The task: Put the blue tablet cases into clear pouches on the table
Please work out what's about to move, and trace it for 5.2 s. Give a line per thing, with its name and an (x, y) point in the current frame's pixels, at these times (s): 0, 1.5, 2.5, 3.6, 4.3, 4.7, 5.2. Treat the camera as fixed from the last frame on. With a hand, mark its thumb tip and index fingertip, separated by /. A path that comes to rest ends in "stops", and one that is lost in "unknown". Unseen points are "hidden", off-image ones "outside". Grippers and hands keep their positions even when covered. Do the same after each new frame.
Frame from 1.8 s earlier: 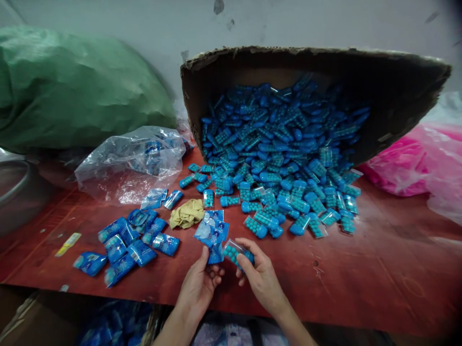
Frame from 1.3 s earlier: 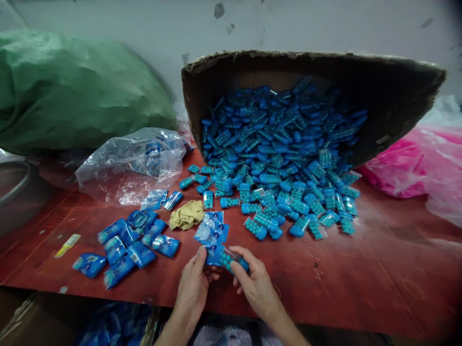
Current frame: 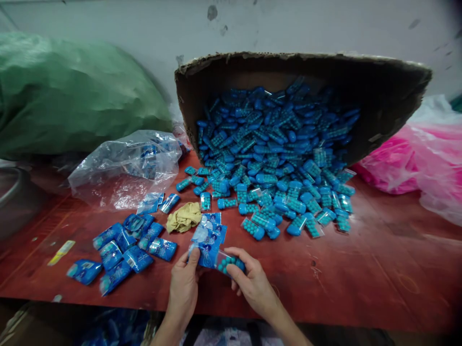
blue tablet case: (230, 263) (218, 264) (221, 266) (107, 233) stops
blue printed pouch: (206, 255) (214, 260) (219, 264) (107, 233) stops
blue printed pouch: hidden hidden (211, 235) (208, 235) (209, 244) (212, 251) (214, 252)
left hand: (201, 248)/(204, 250) (215, 257)/(219, 251) (223, 263)/(229, 264) (195, 253)/(197, 249) (217, 250)/(216, 254) (218, 251)/(218, 254) (222, 248)/(221, 258)
right hand: (229, 265)/(223, 252) (221, 278)/(221, 255) (226, 276)/(221, 255) (215, 240)/(217, 237) (219, 248)/(219, 245) (220, 249)/(223, 256) (222, 246)/(224, 257)

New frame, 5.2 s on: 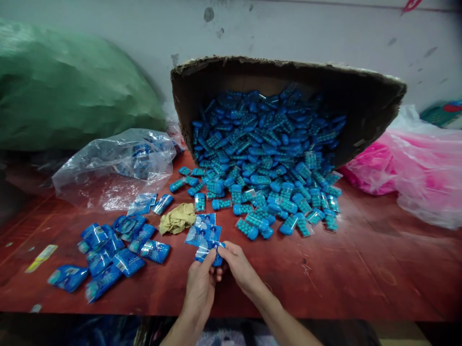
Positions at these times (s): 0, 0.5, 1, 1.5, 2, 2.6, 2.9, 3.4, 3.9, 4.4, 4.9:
blue tablet case: (246, 229) (246, 229) (246, 227) (236, 249) (229, 254) (228, 256) (225, 256) (219, 264) (216, 265) (218, 266) (214, 262)
blue printed pouch: (209, 253) (213, 253) (209, 257) (208, 253) (205, 254) (203, 252) (204, 251) (210, 252) (212, 260) (216, 263) (212, 261)
left hand: (218, 249)/(216, 259) (222, 251)/(220, 257) (213, 253)/(209, 267) (209, 252)/(210, 262) (209, 250)/(210, 259) (208, 250)/(208, 254) (210, 250)/(212, 250) (213, 255)/(218, 255) (215, 258)/(217, 258) (219, 264)/(224, 259) (220, 260)/(226, 255)
right hand: (217, 247)/(219, 257) (221, 246)/(224, 257) (245, 235)/(246, 232) (236, 252)/(236, 241) (231, 258)/(227, 247) (230, 256)/(226, 247) (227, 262)/(223, 250) (224, 281)/(217, 249) (219, 284)/(221, 248) (221, 286)/(220, 245) (224, 277)/(226, 237)

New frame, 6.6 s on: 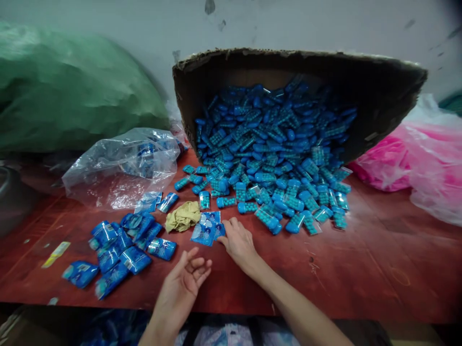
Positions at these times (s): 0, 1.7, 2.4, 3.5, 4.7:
blue tablet case: (266, 218) (266, 218) hidden (244, 242) (235, 257)
blue printed pouch: (205, 233) (215, 243) (223, 248) (215, 247) (216, 250)
left hand: (187, 254)/(194, 248) (220, 244)/(223, 248) (224, 248)/(221, 255) (216, 247)/(216, 253) (220, 249)/(223, 251)
right hand: (221, 239)/(223, 230) (222, 243)/(224, 250) (250, 229)/(252, 223) (237, 246)/(237, 230) (228, 261)/(226, 245)

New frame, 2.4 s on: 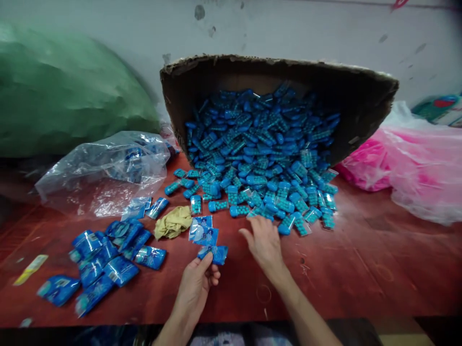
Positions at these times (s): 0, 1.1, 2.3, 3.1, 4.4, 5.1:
blue tablet case: hidden (235, 246) (226, 263) (211, 267) (201, 265) (170, 282)
blue printed pouch: (213, 255) (205, 254) (206, 256) (202, 261) (197, 265) (158, 288)
left hand: (214, 254)/(212, 262) (206, 253)/(206, 259) (211, 256)/(214, 257) (208, 257)/(208, 263) (206, 267)/(214, 264) unknown
right hand: (241, 233)/(243, 227) (228, 251)/(228, 235) (219, 267)/(217, 250) (216, 277)/(216, 267) (210, 274)/(205, 256) unknown

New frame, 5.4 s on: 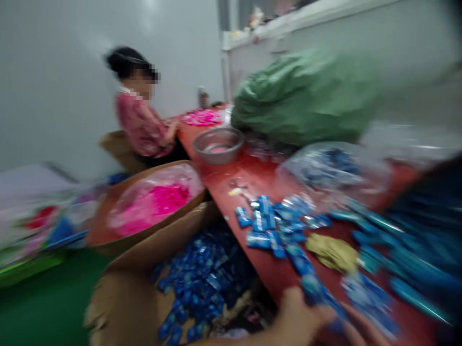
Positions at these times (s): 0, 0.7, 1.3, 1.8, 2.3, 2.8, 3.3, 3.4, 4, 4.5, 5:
blue printed pouch: hidden (388, 313) outside outside outside outside outside outside outside outside outside
left hand: (327, 308)/(329, 304) (349, 292)/(346, 287) outside outside outside outside outside outside outside outside outside
right hand: (320, 292)/(310, 278) (408, 331)/(410, 323) outside outside outside outside outside outside outside outside outside

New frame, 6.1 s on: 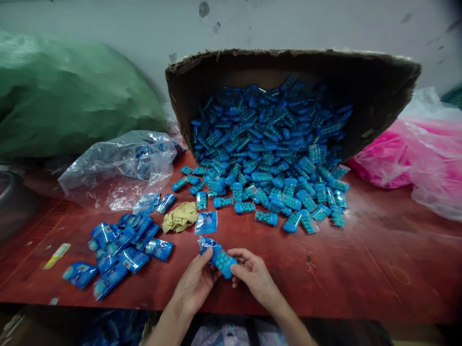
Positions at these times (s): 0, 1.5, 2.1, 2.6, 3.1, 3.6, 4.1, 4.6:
blue tablet case: (224, 262) (223, 267) (221, 255) (223, 261) (226, 263) (207, 256) (147, 227) (147, 227)
blue printed pouch: (209, 249) (219, 260) (218, 252) (221, 259) (223, 261) (206, 255) (147, 227) (147, 227)
left hand: (214, 250)/(214, 251) (226, 263)/(234, 260) (223, 255)/(231, 252) (220, 256)/(223, 253) (224, 257)/(227, 255) (199, 250)/(205, 249) (205, 252)/(207, 249) (198, 230)/(200, 223)
right hand: (229, 267)/(226, 256) (230, 281)/(226, 247) (229, 267)/(223, 252) (230, 272)/(234, 242) (235, 277)/(232, 243) (226, 272)/(225, 246) (211, 223)/(211, 219) (207, 224)/(210, 216)

